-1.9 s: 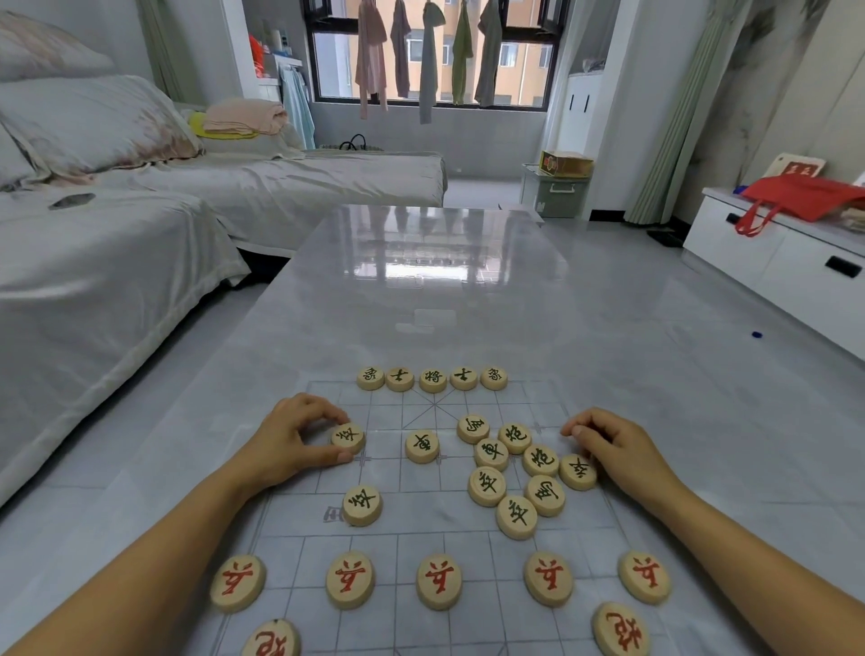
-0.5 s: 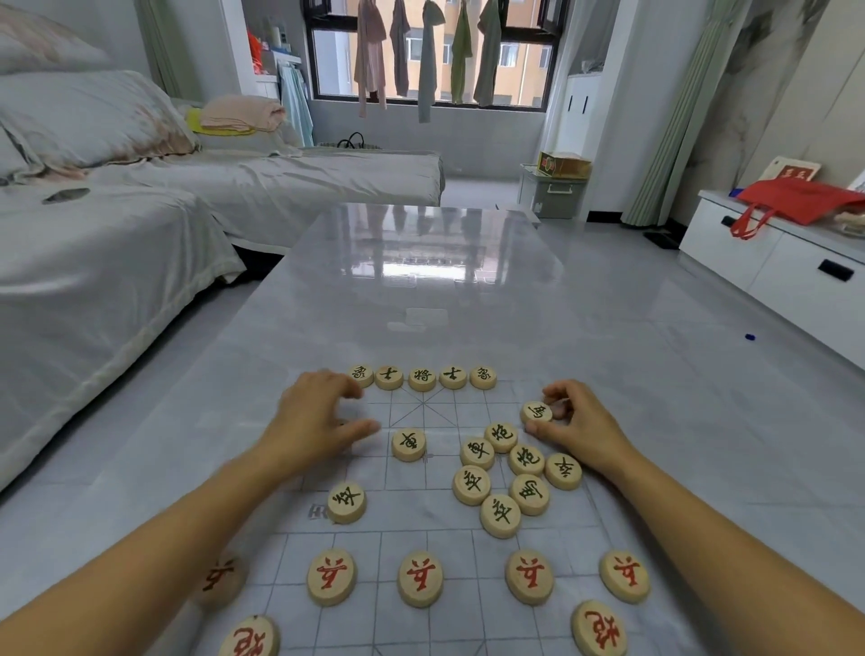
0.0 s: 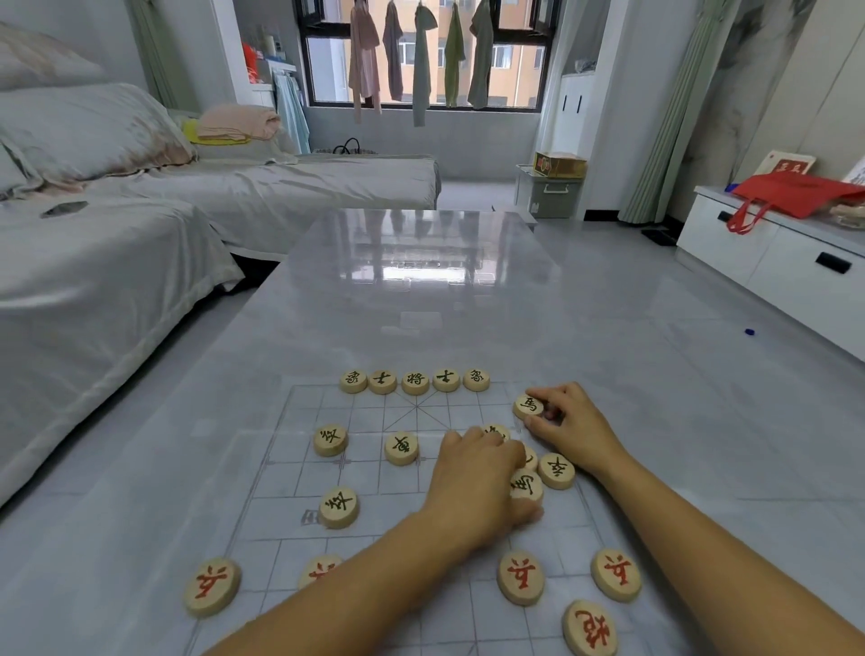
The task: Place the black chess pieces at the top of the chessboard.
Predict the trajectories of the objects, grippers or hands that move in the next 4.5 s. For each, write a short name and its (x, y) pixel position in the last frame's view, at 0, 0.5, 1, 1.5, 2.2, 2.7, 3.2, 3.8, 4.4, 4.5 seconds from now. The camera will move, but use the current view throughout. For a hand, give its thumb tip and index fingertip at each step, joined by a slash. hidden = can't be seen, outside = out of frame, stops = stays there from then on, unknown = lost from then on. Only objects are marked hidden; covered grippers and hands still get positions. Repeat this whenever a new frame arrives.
black horse chess piece: (528, 406) (508, 377) stops
black horse chess piece: (524, 486) (313, 397) (320, 385) stops
black soldier chess piece: (330, 438) (330, 438) (330, 438) (330, 438) (330, 438) (330, 438) (330, 438) (350, 468) stops
black soldier chess piece: (556, 469) (556, 469) (556, 469) (556, 469) (556, 469) (556, 469) (556, 469) (537, 489) stops
left hand: (540, 492)/(517, 450) (313, 407)/(323, 387) (331, 389)/(316, 373) (331, 380)/(308, 368) (327, 376)/(312, 369) (326, 376)/(310, 363) (301, 404)/(297, 385) (341, 461)/(353, 447) (292, 483)/(301, 472) (293, 485)/(301, 472)
right hand: (525, 414)/(524, 387) (509, 378)/(509, 358) (506, 377)/(518, 366) (507, 376)/(518, 364) (505, 378)/(516, 367) (504, 379)/(515, 366) (530, 390)/(522, 387) (530, 460)/(544, 466) (514, 433)/(520, 428) (452, 428)/(457, 416)

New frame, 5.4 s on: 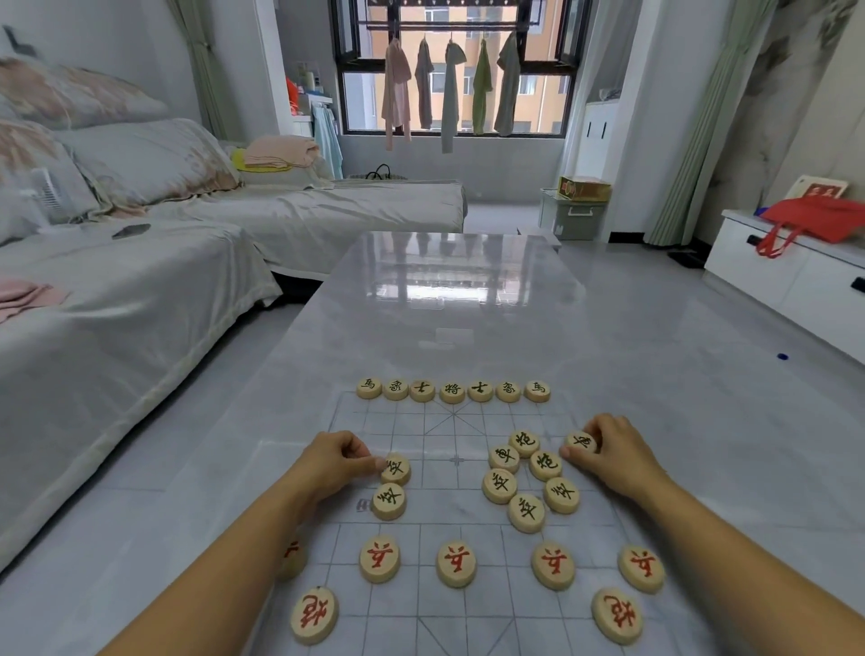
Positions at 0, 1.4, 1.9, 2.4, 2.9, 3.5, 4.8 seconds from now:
black chariot chess piece: (581, 444) (568, 395) stops
black chariot chess piece: (504, 457) (333, 407) (337, 393) (340, 385) stops
black cannon chess piece: (523, 442) (523, 442) (523, 442) (523, 442) (523, 442) (523, 442) (358, 427)
black cannon chess piece: (545, 464) (545, 464) (545, 464) (545, 464) (545, 464) (545, 464) (558, 431)
left hand: (391, 459)/(374, 461) (344, 410)/(335, 397) (347, 396)/(332, 387) (346, 382)/(333, 373) (344, 385)/(331, 368) (340, 416)/(325, 398) (370, 432)/(357, 405)
right hand: (560, 449)/(584, 436) (562, 395)/(570, 385) (563, 392)/(572, 382) (559, 392)/(571, 381) (558, 392)/(571, 378) (571, 381)/(579, 384) (547, 438)/(558, 422)

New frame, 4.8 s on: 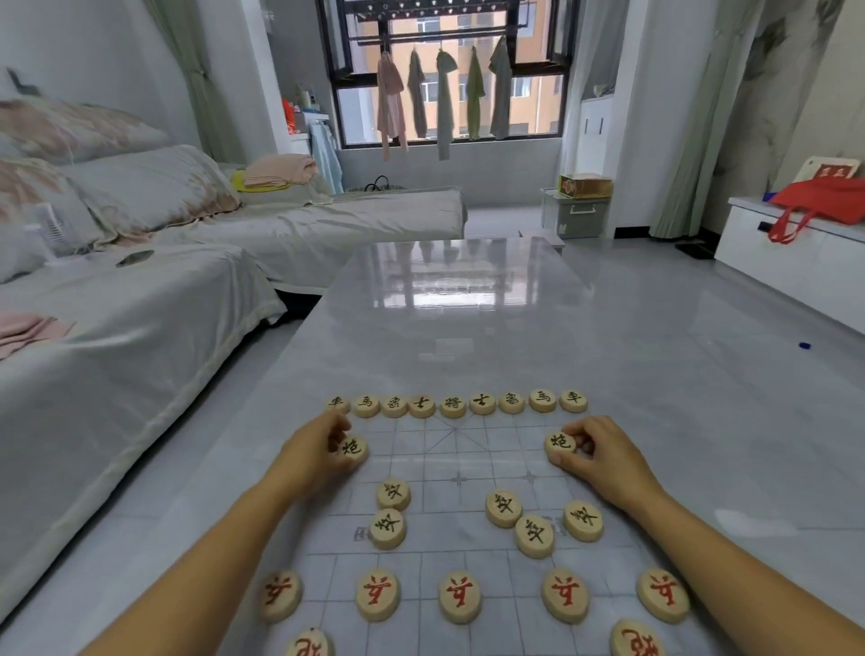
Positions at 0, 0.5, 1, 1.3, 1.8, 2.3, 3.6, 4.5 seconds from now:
black soldier chess piece: (582, 519) (582, 519) (582, 519) (582, 519) (582, 519) (582, 519) (622, 472) (598, 469)
left hand: (363, 454)/(349, 426) (349, 459)/(344, 437) (350, 452)/(347, 426) (349, 452)/(350, 426) (350, 453)/(351, 427) (350, 457)/(346, 424) (347, 455)/(341, 431) (369, 436)/(362, 400)
right hand: (549, 452)/(561, 433) (545, 451)/(554, 432) (544, 452)/(553, 433) (545, 451)/(553, 431) (545, 449)/(553, 431) (544, 449)/(553, 428) (609, 474)/(613, 455) (589, 475)/(597, 447)

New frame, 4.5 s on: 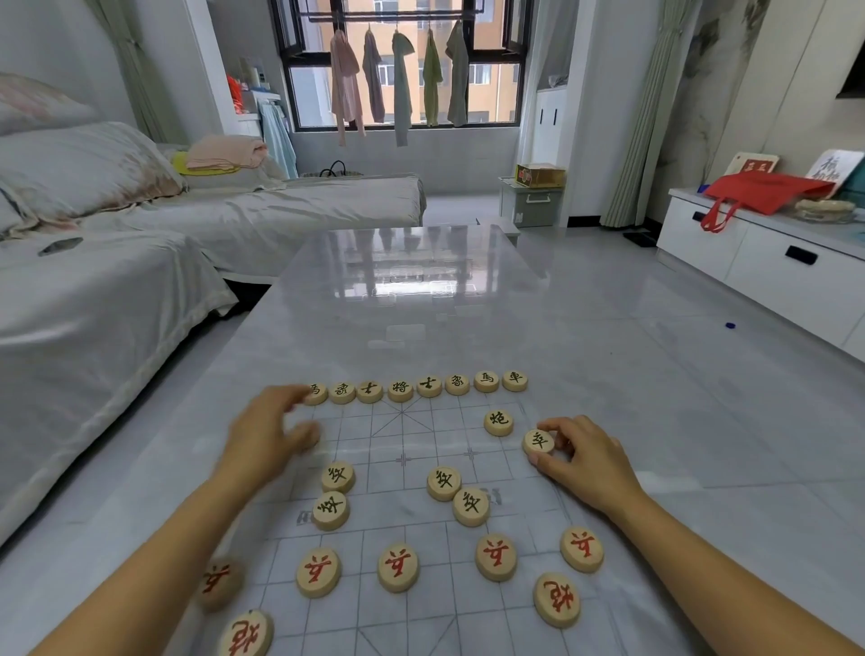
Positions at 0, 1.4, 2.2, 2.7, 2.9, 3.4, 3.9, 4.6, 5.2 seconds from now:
black soldier chess piece: (443, 483) (443, 483) (443, 483) (443, 483) (443, 483) (389, 443) (373, 464) (385, 462) (387, 461)
black soldier chess piece: (470, 506) (468, 450) stops
left hand: (316, 421)/(309, 386) (476, 455)/(469, 426) (373, 416)/(370, 397) (299, 483)/(300, 466) (339, 473)/(327, 456) (348, 480)/(325, 463) (335, 479)/(326, 457) (324, 468)/(322, 437) (182, 493)/(200, 476)
right hand: (528, 448)/(536, 422) (529, 447)/(537, 431) (529, 451)/(543, 418) (523, 432)/(524, 413) (421, 450)/(413, 416) (412, 425)/(419, 420) (380, 454)/(401, 437) (382, 458)/(401, 435) (379, 460)/(399, 430)

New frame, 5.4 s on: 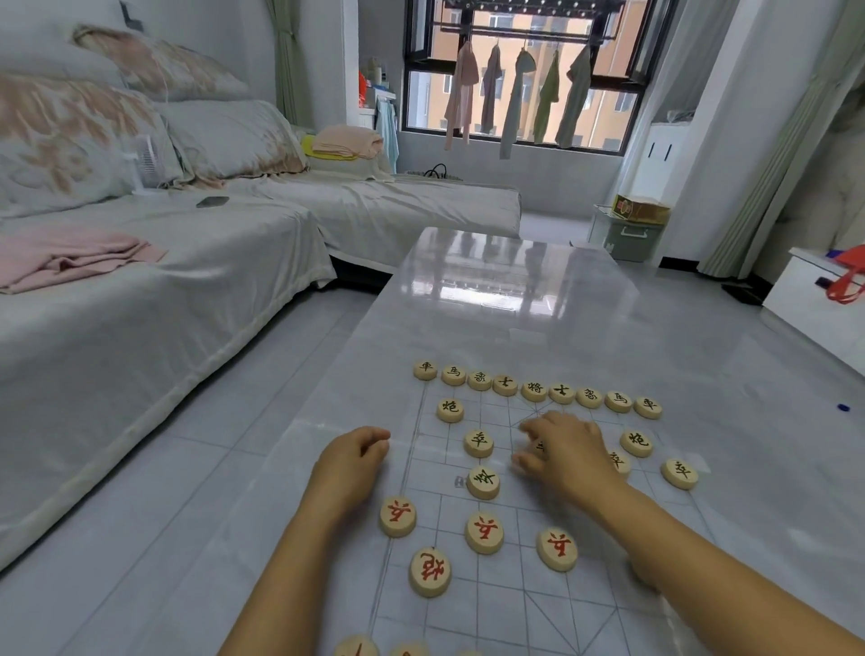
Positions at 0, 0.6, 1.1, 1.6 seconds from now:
black soldier chess piece: (482, 482) (451, 464) (414, 441) (418, 428)
left hand: (380, 435)/(387, 425) (387, 439)/(391, 428) (390, 439)/(401, 426) (393, 433)/(405, 419)
right hand: (510, 443)/(514, 411) (437, 465)/(447, 443) (402, 449)/(417, 417) (408, 421)/(426, 409)

